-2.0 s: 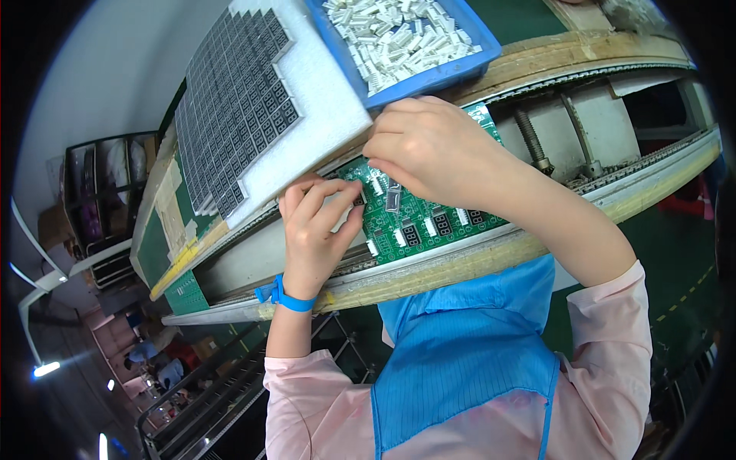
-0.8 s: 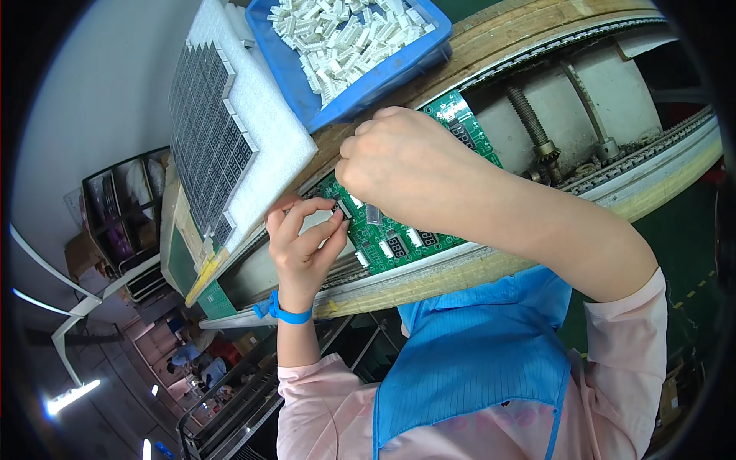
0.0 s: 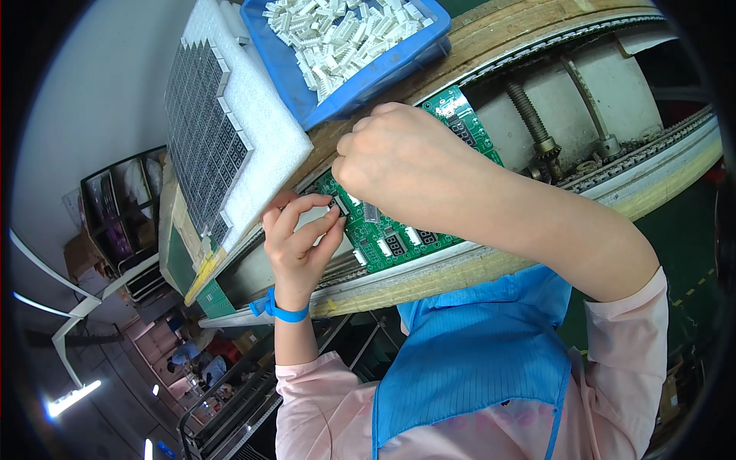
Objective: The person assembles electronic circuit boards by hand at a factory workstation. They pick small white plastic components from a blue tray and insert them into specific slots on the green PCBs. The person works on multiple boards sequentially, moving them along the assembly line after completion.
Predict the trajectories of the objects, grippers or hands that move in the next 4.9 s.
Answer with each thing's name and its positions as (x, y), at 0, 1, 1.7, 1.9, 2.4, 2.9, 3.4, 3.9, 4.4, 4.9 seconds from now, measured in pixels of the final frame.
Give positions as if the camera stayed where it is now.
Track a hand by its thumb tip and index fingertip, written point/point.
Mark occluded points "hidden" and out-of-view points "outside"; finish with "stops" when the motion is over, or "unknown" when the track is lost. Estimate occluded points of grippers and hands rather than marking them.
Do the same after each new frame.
green circuit board with displays: (408, 190) (408, 190) (408, 190) (408, 190) (408, 190) (408, 190) (408, 190) (408, 190) (425, 183) (423, 181)
seven-segment display: (337, 207) (338, 204) (336, 205) (337, 204) (336, 203) (335, 205) (334, 205) (345, 203) (360, 191) (358, 193)
left hand: (337, 222)/(337, 213) (339, 219)/(336, 213) (337, 222)/(335, 214) (338, 222)/(336, 214) (336, 222)/(335, 215) (336, 223)/(334, 216) (337, 224)/(336, 217) (320, 217)/(321, 206) (375, 223)/(380, 224) (382, 216)/(383, 223)
right hand: (369, 181)/(366, 176) (371, 180)/(367, 176) (379, 202)/(373, 193) (380, 201)/(370, 192) (379, 202)/(367, 190) (377, 201)/(366, 190) (374, 201)/(365, 190) (384, 183)/(376, 179) (376, 204)/(361, 195) (382, 196)/(368, 193)

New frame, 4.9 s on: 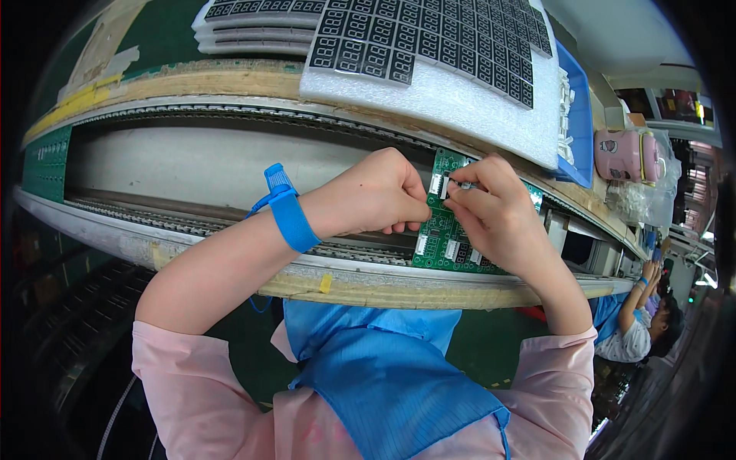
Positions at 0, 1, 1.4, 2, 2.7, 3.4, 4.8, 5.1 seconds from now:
seven-segment display: hidden (468, 211) (489, 206) (504, 197) (476, 194) stops
white plastic connector: hidden hidden (477, 208) (469, 226) (456, 175) hidden hidden hidden
left hand: (431, 218)/(418, 223) (463, 232)/(462, 204) (468, 217)/(475, 197) (458, 226)/(471, 208) (445, 179)/(453, 167) (420, 180)/(402, 184) (418, 216)/(405, 217) (416, 217)/(405, 218)
right hand: (456, 206)/(455, 196) (483, 211)/(474, 193) (494, 211)/(487, 198) (504, 202)/(491, 181) (481, 199)/(493, 195) (475, 214)/(481, 204) (478, 212)/(483, 206) (481, 209)/(483, 209)

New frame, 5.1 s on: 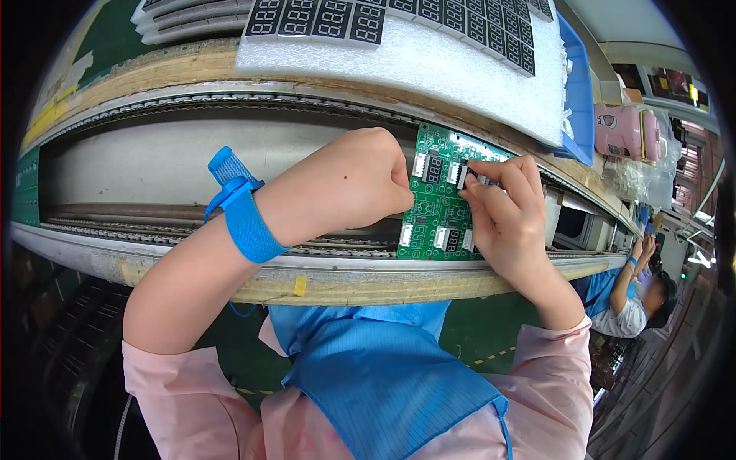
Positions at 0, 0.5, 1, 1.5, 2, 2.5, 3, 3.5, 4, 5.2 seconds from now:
seven-segment display: hidden hidden (416, 227) (452, 211) (483, 236) (466, 259) (445, 238) (424, 235) (431, 233) hidden
left hand: (399, 200)/(386, 201) (399, 199)/(387, 200) (453, 204)/(448, 214) (471, 186)/(494, 178) (493, 217)/(506, 195) (468, 255)/(475, 230) (434, 163)/(394, 193) (413, 206)/(396, 216) (418, 204)/(403, 214) unknown
right hand: (471, 187)/(474, 188) (473, 190)/(474, 183) (465, 223)/(475, 195) (437, 231)/(458, 211) (464, 248)/(491, 225) (454, 265)/(473, 248) (445, 256)/(456, 238) (425, 249)/(429, 238) (431, 252)/(437, 230) unknown

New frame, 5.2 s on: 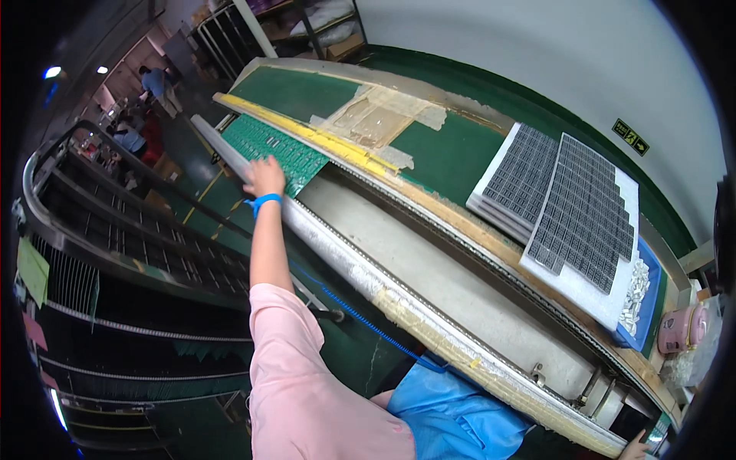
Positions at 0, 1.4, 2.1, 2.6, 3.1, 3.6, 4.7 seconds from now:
green circuit board panel: (293, 164) (380, 233) (555, 354) (540, 354) stops
green circuit board panel: (260, 141) (331, 191) (517, 322) (526, 318) stops
green circuit board panel: (237, 130) (286, 156) (455, 275) (451, 259) stops
white plastic connector: hidden hidden hidden (640, 333) (596, 364) (583, 354) (580, 358)
left hand: (275, 157)/(266, 159) (313, 171)/(290, 178) (504, 324)/(482, 297) (615, 296)/(611, 296) (627, 310)/(626, 308) (553, 360)/(563, 358) (550, 346)/(562, 345)

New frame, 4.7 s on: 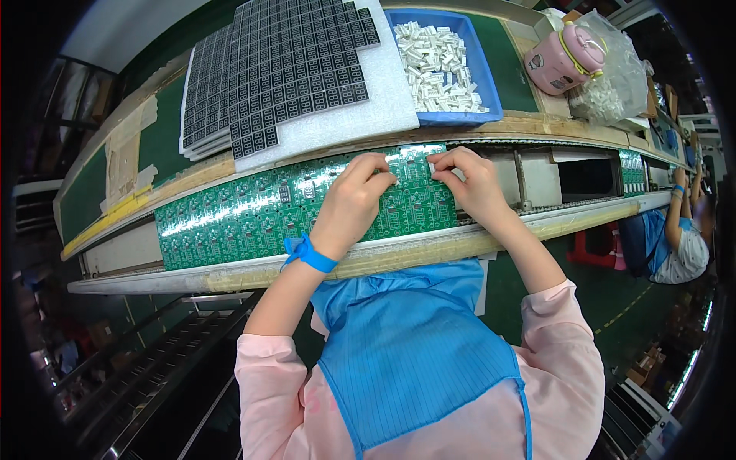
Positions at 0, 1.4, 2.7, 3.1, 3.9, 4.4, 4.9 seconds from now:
white plastic connector: hidden hidden hidden hidden (425, 179) (405, 208) (402, 208)
left hand: (380, 187)/(391, 175) (391, 187)/(396, 176) (427, 78)/(432, 81) (433, 68)/(437, 65) (419, 192)/(426, 178) (402, 218)/(409, 201) (400, 221)/(403, 211)
right hand: (436, 175)/(438, 168) (427, 87)/(425, 80) (447, 213)/(439, 194) (448, 213)/(442, 196) (445, 219)/(438, 202) stops

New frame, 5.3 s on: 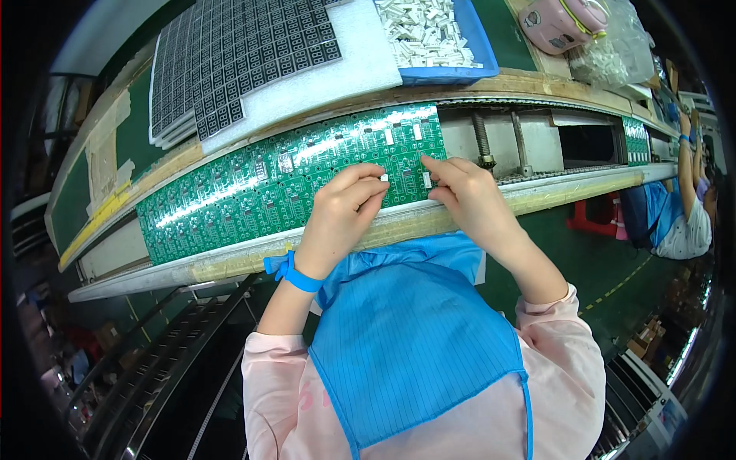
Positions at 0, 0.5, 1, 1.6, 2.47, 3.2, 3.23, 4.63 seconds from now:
green circuit board panel: (251, 192) (251, 192) (251, 192) (251, 192) (251, 192) (251, 192) (251, 192) (290, 178)
white plastic connector: (384, 178) (389, 178) (394, 181) (397, 184) (401, 187) (397, 186) (397, 186) (444, 178)
white plastic connector: hidden hidden hidden hidden hidden (397, 34) (397, 34) (442, 140)
left hand: (381, 193)/(387, 184) (385, 194)/(394, 179) (383, 195)/(385, 188) (382, 187)/(382, 176) (388, 196)/(389, 186) (382, 197)/(388, 168) (383, 198)/(387, 167) (331, 164)/(320, 111)
right hand: (434, 195)/(428, 165) (425, 50)/(422, 32) (407, 47)/(403, 43) (409, 41)/(402, 40) (413, 39)/(403, 39) (413, 35)/(402, 34) (413, 35)/(402, 34) (448, 149)/(433, 131)

